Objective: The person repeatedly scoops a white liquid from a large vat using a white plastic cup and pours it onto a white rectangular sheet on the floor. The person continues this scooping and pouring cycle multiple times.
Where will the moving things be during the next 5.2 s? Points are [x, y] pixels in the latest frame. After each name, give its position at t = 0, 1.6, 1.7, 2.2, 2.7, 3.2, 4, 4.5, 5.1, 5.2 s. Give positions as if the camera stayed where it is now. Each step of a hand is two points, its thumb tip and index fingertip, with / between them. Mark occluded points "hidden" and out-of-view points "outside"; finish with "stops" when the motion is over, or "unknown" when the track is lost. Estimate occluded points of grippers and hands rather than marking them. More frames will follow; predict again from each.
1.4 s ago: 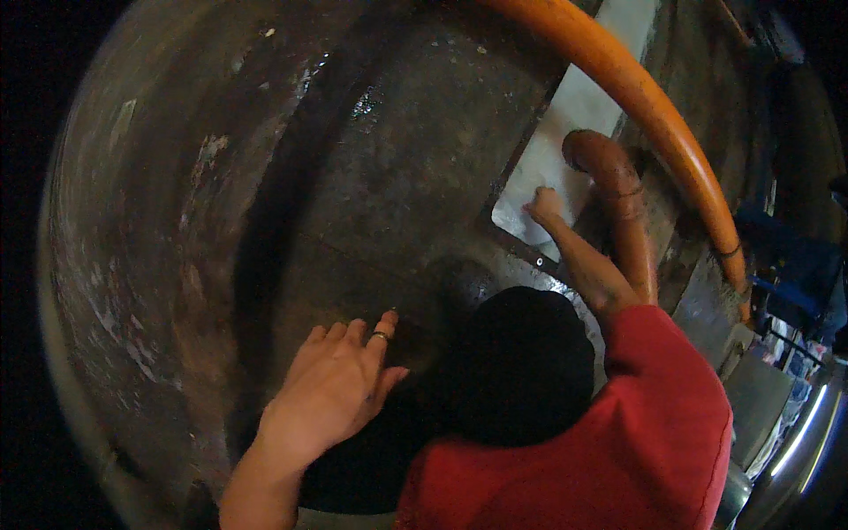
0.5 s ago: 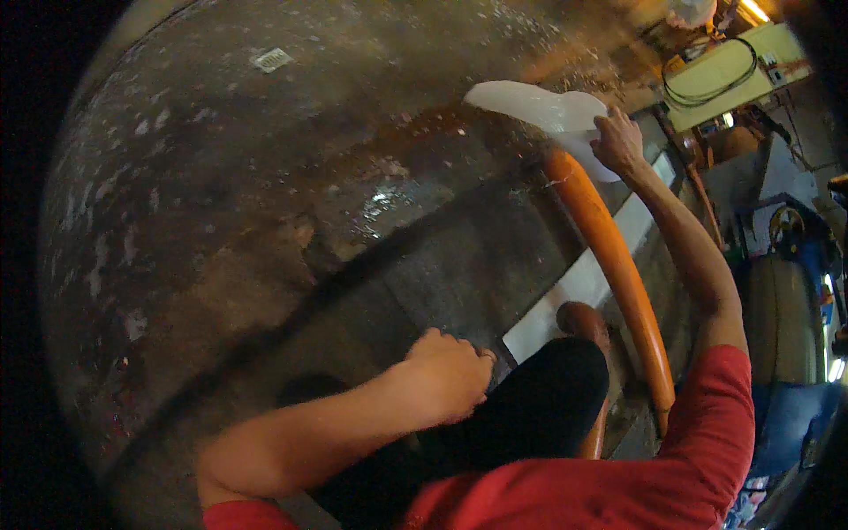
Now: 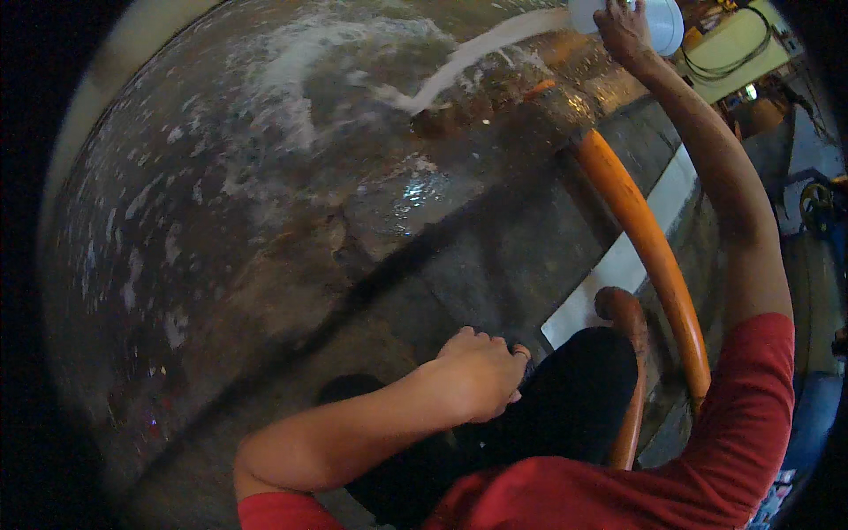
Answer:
white plastic cup: [633, 23] [570, 335] [577, 329] [645, 209] [629, 58] [619, 156] [571, 347] [562, 338] [646, 224] [644, 189]
left hand: [514, 397]/[512, 356] [519, 380]/[510, 343] [520, 380]/[511, 343] [535, 386]/[527, 348] [540, 402]/[533, 362] [539, 409]/[535, 369] [521, 375]/[515, 336] [527, 370]/[522, 329] [527, 387]/[521, 346] [531, 393]/[527, 352]
right hand: [601, 26]/[604, 15] [579, 339]/[589, 335] [584, 340]/[593, 338] [658, 223]/[670, 215] [610, 69]/[604, 60] [640, 163]/[656, 154] [559, 337]/[561, 329] [570, 330]/[582, 326] [656, 238]/[666, 231] [656, 199]/[665, 188]

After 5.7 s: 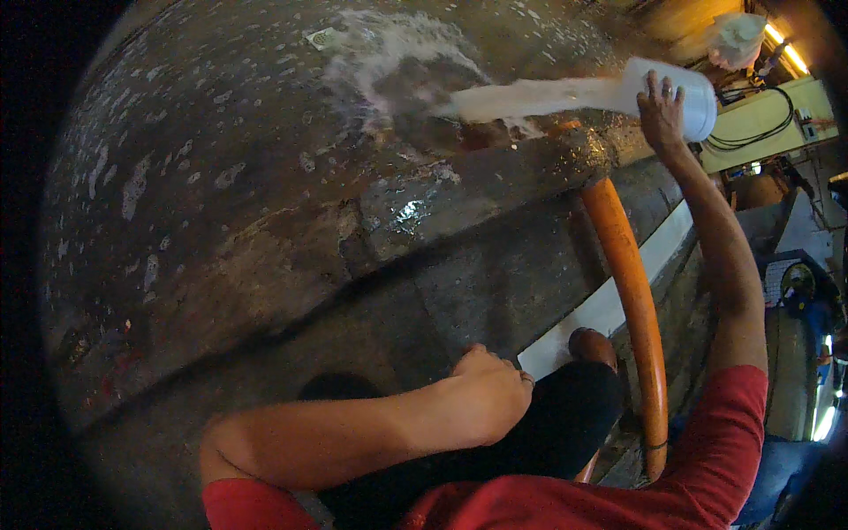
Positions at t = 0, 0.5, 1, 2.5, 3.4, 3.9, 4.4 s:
white plastic cup: [669, 101] [636, 239] [542, 367] [640, 223] [633, 263] [531, 380] [518, 373]
left hand: [508, 426]/[513, 381] [506, 427]/[508, 384] [490, 399]/[483, 376] [497, 447]/[501, 400] [487, 465]/[498, 419] [482, 433]/[487, 388] [483, 412]/[477, 370]
right hand: [648, 108]/[647, 99] [649, 248]/[666, 252] [554, 376]/[566, 368] [645, 227]/[654, 218] [654, 268]/[665, 271] [526, 381]/[540, 372] [511, 364]/[513, 355]

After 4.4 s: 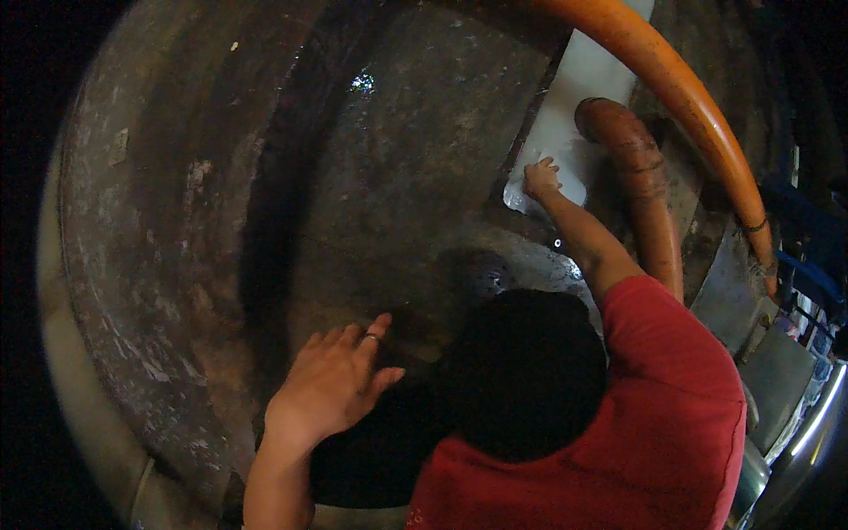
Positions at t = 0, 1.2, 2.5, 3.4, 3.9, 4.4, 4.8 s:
white plastic cup: [546, 189] outside [559, 188] [541, 193] [562, 36] hidden hidden
left hand: [399, 377]/[380, 317] [390, 431]/[379, 368] [368, 386]/[351, 331] [368, 376]/[345, 324] [383, 406]/[366, 352] [383, 403]/[383, 361] [386, 417]/[373, 361]

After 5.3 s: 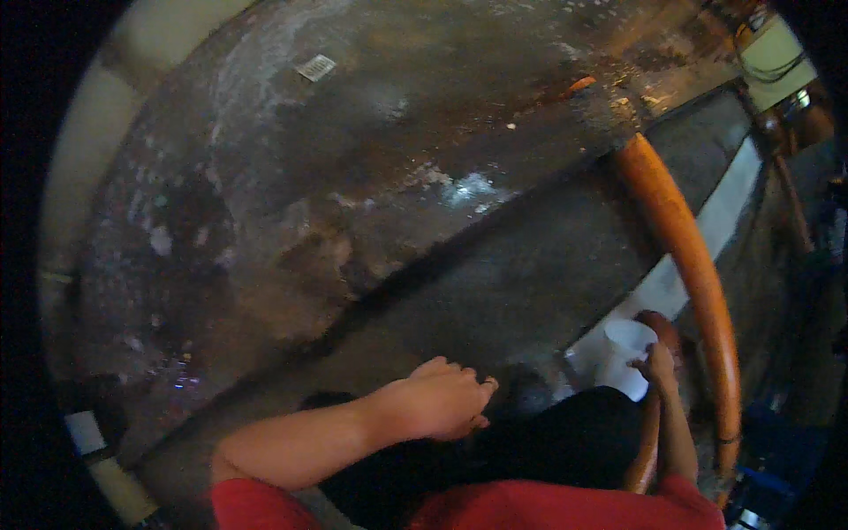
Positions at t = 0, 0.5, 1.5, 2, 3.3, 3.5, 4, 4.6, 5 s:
white plastic cup: [627, 358] [591, 363] [679, 268] [668, 19] [587, 374] [589, 369] [595, 353] [692, 208] [664, 8]
left hand: [484, 426]/[486, 385] [479, 393]/[469, 358] [507, 434]/[517, 392] [518, 422]/[523, 390] [476, 416]/[479, 372] [481, 408]/[478, 368] [472, 420]/[473, 376] [480, 447]/[490, 400] [495, 454]/[503, 406]
right hand: [629, 364]/[648, 353] [575, 361]/[585, 348] [695, 280]/[708, 259] [639, 29]/[637, 23] [582, 364]/[594, 356] [577, 355]/[590, 348] [603, 353]/[617, 354] [707, 209]/[722, 195] [628, 16]/[620, 1]

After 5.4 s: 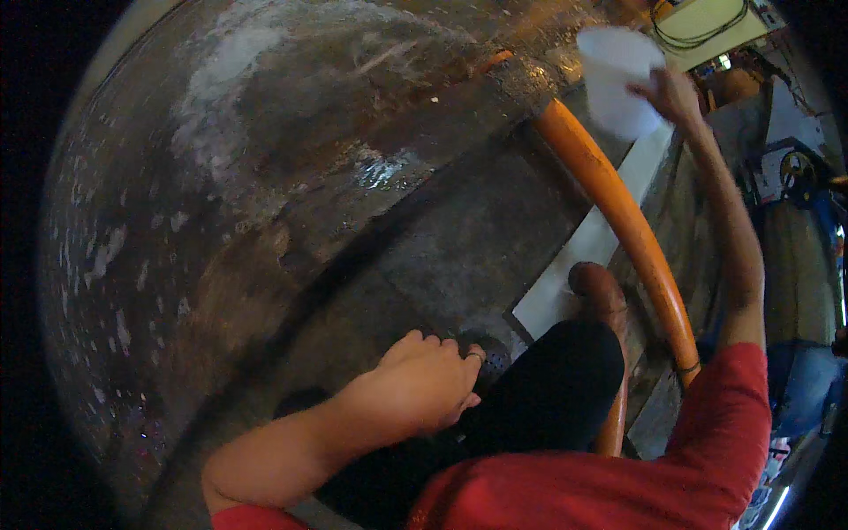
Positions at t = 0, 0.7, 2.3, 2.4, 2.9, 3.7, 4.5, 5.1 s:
white plastic cup: [623, 82] [538, 319] [542, 35] outside [575, 173] [531, 316] [613, 231] [563, 15]
left hand: [474, 401]/[468, 353] [461, 374]/[449, 334] [485, 409]/[481, 358] [485, 415]/[483, 364] [486, 417]/[486, 363] [452, 373]/[441, 333] [480, 368]/[474, 322] [484, 403]/[483, 350]
right hand: [629, 89]/[653, 86] [536, 324]/[546, 315] [514, 57]/[506, 43] [469, 20]/[461, 4] [588, 192]/[606, 178] [515, 311]/[518, 299] [624, 249]/[635, 233] [511, 28]/[507, 8]

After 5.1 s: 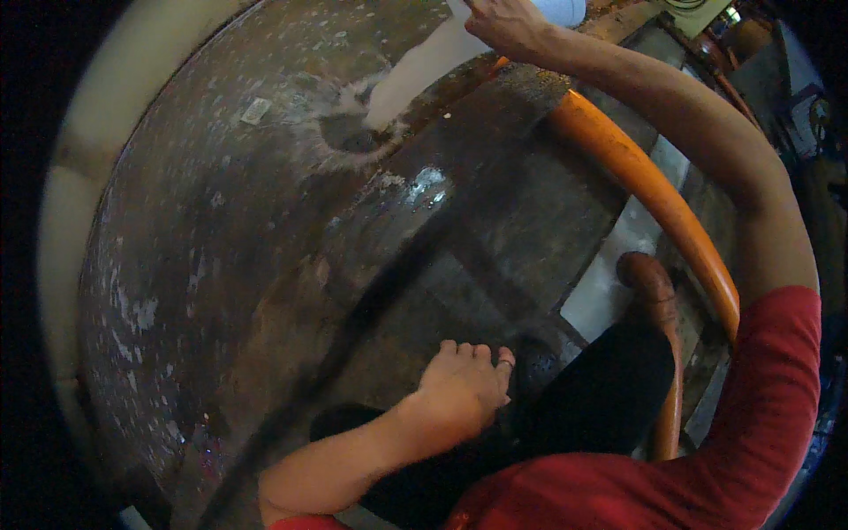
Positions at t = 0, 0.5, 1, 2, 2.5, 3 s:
white plastic cup: [530, 11] [594, 136] [594, 312] [615, 270] [608, 115] outside
left hand: [506, 396]/[505, 347] [488, 387]/[487, 335] [489, 366]/[484, 324] [510, 369]/[507, 322] [530, 388]/[528, 342] [535, 406]/[519, 365]
right hand: [486, 38]/[477, 19] [618, 139]/[635, 131] [589, 318]/[597, 304] [624, 279]/[634, 278] [624, 128]/[629, 112] [463, 19]/[455, 4]

